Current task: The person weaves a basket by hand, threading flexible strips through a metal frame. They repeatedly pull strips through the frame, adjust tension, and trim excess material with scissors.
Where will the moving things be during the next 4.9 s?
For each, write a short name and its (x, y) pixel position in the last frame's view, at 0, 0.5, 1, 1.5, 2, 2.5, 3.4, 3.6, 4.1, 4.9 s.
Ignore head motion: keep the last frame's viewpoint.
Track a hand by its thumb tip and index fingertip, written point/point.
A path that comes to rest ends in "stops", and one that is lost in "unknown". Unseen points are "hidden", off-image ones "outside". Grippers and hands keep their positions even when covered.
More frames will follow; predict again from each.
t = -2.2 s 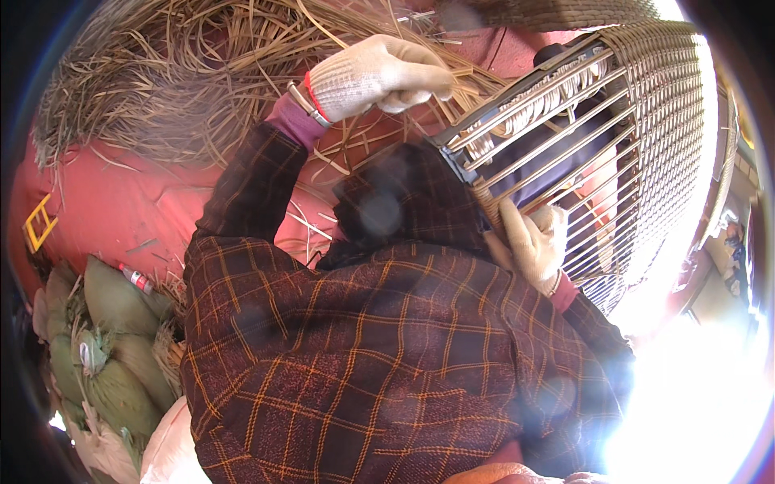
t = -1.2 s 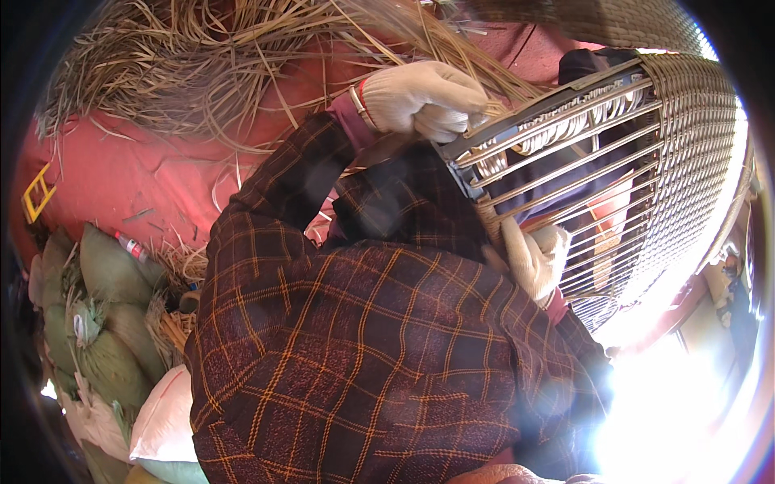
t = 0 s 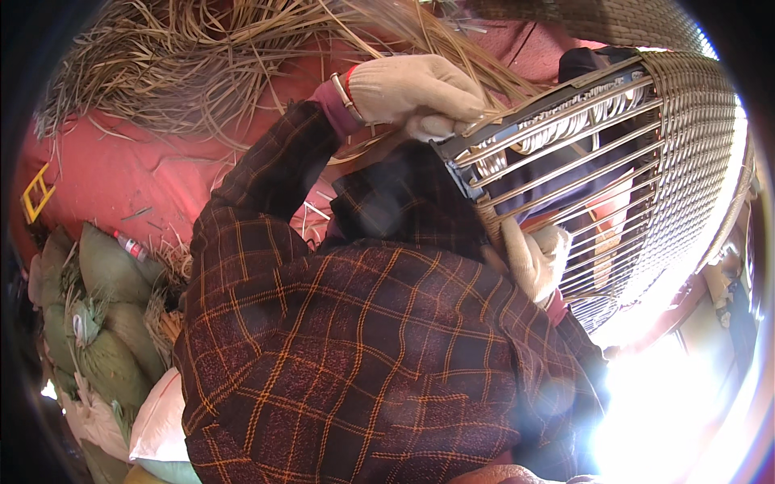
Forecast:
partly woven wicker panel on metal frame: (642, 200) (643, 198) (642, 198) (643, 197) (641, 197) (637, 198) (632, 251) (633, 263) (639, 275) (639, 275)
tan rattan strips: (487, 114) (485, 115) (484, 117) (484, 123) (477, 115) (493, 121) (544, 115) (563, 124) (554, 104) (535, 82)
left hand: (483, 112)/(453, 134) (478, 113)/(470, 128) (480, 113)/(481, 134) (487, 120)/(478, 136) (477, 106)/(466, 115) (476, 101)/(464, 112) (525, 119)/(531, 107) (542, 150)/(565, 135) (539, 83)/(537, 86) (518, 67)/(522, 56)
right hand: (493, 244)/(502, 213) (492, 246)/(500, 212) (493, 245)/(502, 211) (495, 247)/(501, 215) (495, 249)/(505, 211) (494, 238)/(500, 209) (498, 231)/(513, 205) (501, 234)/(520, 211) (559, 212)/(558, 187) (570, 112)/(568, 89)

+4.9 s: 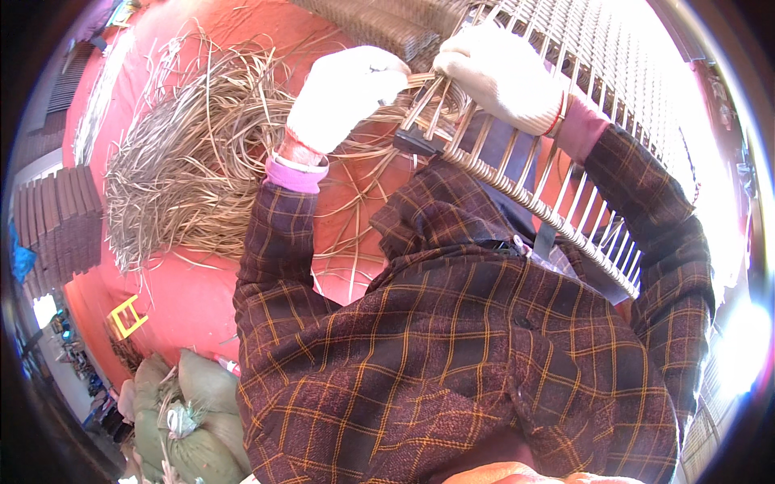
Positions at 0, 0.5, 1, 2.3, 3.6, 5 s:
partly woven wicker panel on metal frame: (593, 103) (593, 103) (593, 103) (593, 103) (656, 181) (603, 107)
tan rattan strips: (420, 80) (421, 78) (430, 93) (431, 98) hidden (439, 152)
long tan rattan strips: hidden hidden hidden hidden (636, 165) (544, 103)
left hand: (399, 81)/(403, 74) (391, 85)/(403, 75) (417, 86)/(415, 91) (403, 100)/(419, 83) (444, 112)/(449, 92) (518, 73)/(533, 47)
right hand: (461, 77)/(441, 65) (462, 81)/(444, 65) (471, 81)/(445, 68) (463, 91)/(454, 72) (632, 199)/(633, 178) (572, 172)/(552, 184)

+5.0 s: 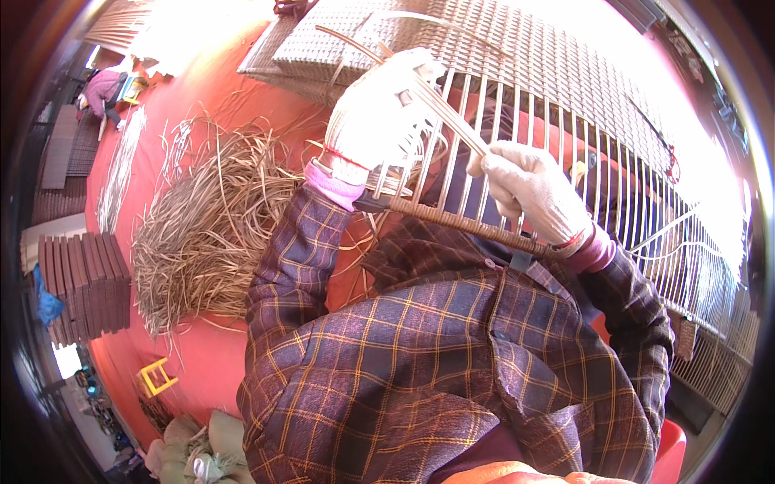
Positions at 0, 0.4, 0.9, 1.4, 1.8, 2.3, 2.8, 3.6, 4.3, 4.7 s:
long tan rattan strips: (446, 113) (424, 105) (444, 115) (469, 111) (472, 121) (436, 104) (172, 244) (334, 77) (370, 69) (380, 70)
left hand: (421, 98)/(429, 72) (357, 76)/(361, 62) (335, 69)/(335, 68) (330, 63)/(331, 65) (328, 57)/(332, 54) (290, 127)/(293, 122) (157, 275)/(156, 270) (338, 88)/(339, 103) (356, 77)/(368, 79) (358, 77)/(367, 84)
right hand: (486, 158)/(476, 177) (502, 169)/(495, 189) (559, 208)/(553, 230) (620, 241)/(614, 257) (622, 250)/(618, 261) (711, 203)/(709, 202) (222, 107)/(209, 114) (342, 74)/(334, 77) (381, 59)/(374, 69) (395, 69)/(389, 78)

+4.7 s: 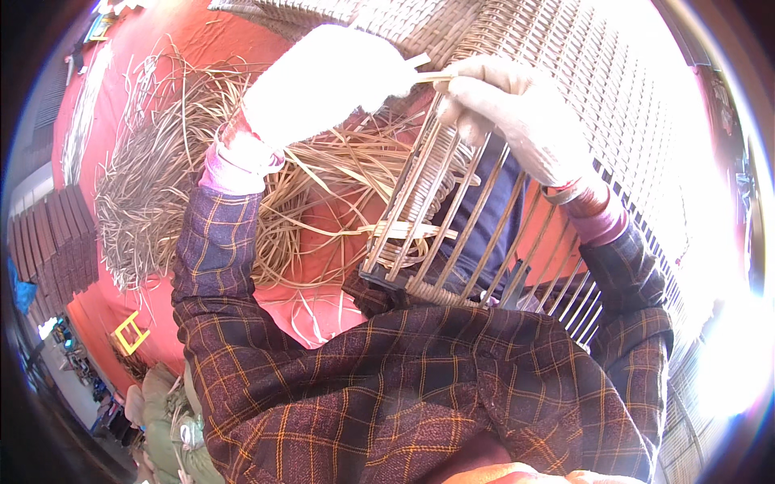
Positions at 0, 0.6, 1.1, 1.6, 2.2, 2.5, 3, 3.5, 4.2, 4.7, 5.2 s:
long tan rattan strips: (430, 76) (435, 72) (430, 83) (451, 100) (440, 97) (441, 100) (513, 91) (587, 183) (621, 221) (616, 282) (603, 311)
left hand: (394, 85)/(401, 88) (396, 106)/(421, 85) (392, 117)/(404, 104) (426, 130)/(436, 116) (413, 114)/(415, 120) (411, 123)/(416, 114) (442, 78)/(450, 43) (584, 182)/(570, 178) (626, 219)/(620, 211) (624, 285)/(614, 275) (600, 311)/(594, 306)
right hand: (458, 86)/(440, 89) (455, 84)/(454, 74) (453, 99)/(442, 90) (467, 90)/(455, 77) (470, 103)/(449, 92) (471, 104)/(452, 92) (585, 140)/(588, 113) (542, 357)/(547, 351) (415, 301)/(410, 298) (447, 296)/(442, 292) (584, 344)/(587, 330)

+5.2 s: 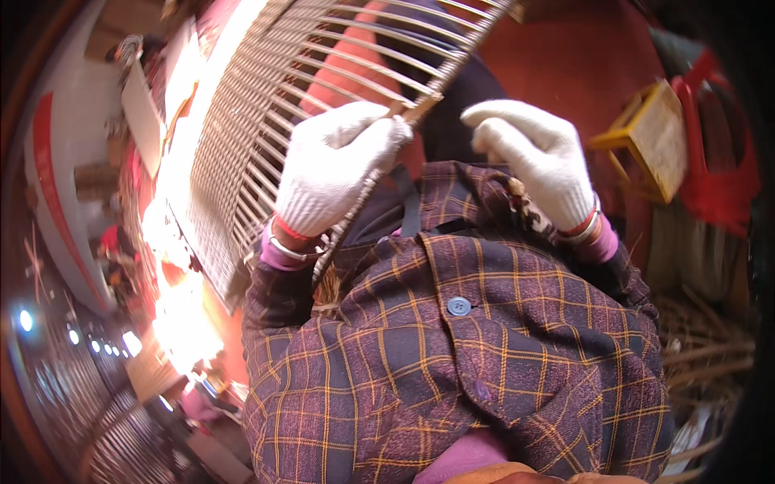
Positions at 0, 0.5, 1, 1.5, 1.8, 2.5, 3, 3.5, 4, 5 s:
long tan rattan strips: (409, 113) (303, 181) (284, 293) (297, 291) (301, 276) (305, 271) (244, 284) (253, 257) (238, 247) (249, 249)
left hand: (393, 129)/(397, 133) (338, 98)/(343, 100) (221, 310)/(225, 301) (281, 381)/(291, 377) (322, 385)/(320, 381) (352, 403)/(354, 402) (256, 317)/(257, 312) (287, 363)/(284, 361) (245, 278)/(239, 267) (262, 255)/(263, 248)
right hand: (487, 130)/(471, 120) (362, 110)/(334, 92) (163, 212)/(175, 217) (215, 151)/(223, 146) (221, 125)/(228, 121) (214, 110)/(219, 108) (231, 257)/(235, 252) (216, 124)/(226, 117) (236, 227)/(243, 216) (239, 252)/(252, 251)

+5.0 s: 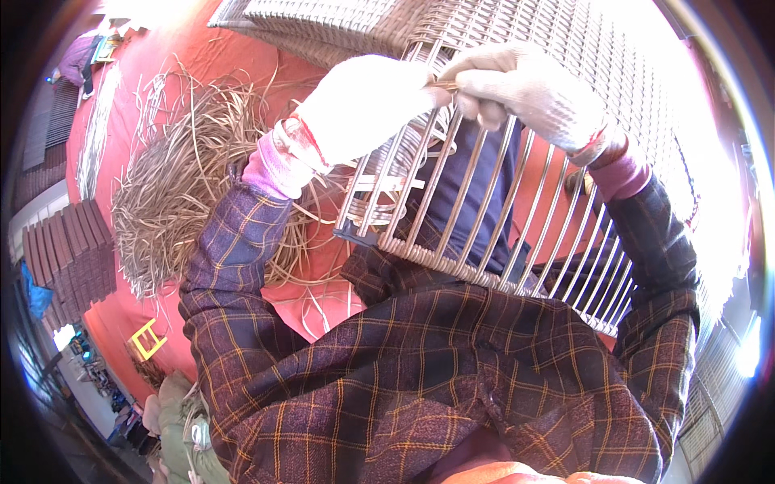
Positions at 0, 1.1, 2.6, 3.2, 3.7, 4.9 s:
partly woven wicker panel on metal frame: (563, 121) (563, 121) (518, 97) (478, 75) (478, 75) (485, 75)
long tan rattan strips: (444, 85) (490, 101) (424, 77) (445, 89) (425, 80) (449, 77)
left hand: (443, 111)/(435, 97) (447, 121)/(476, 95) (407, 84)/(420, 88) (435, 90)/(429, 112) (424, 86)/(445, 102) (441, 82)/(445, 103)
right hand: (457, 82)/(442, 90) (500, 101)/(482, 111) (383, 213)/(386, 180) (410, 171)/(401, 138) (446, 63)/(418, 74) (474, 112)/(433, 84)

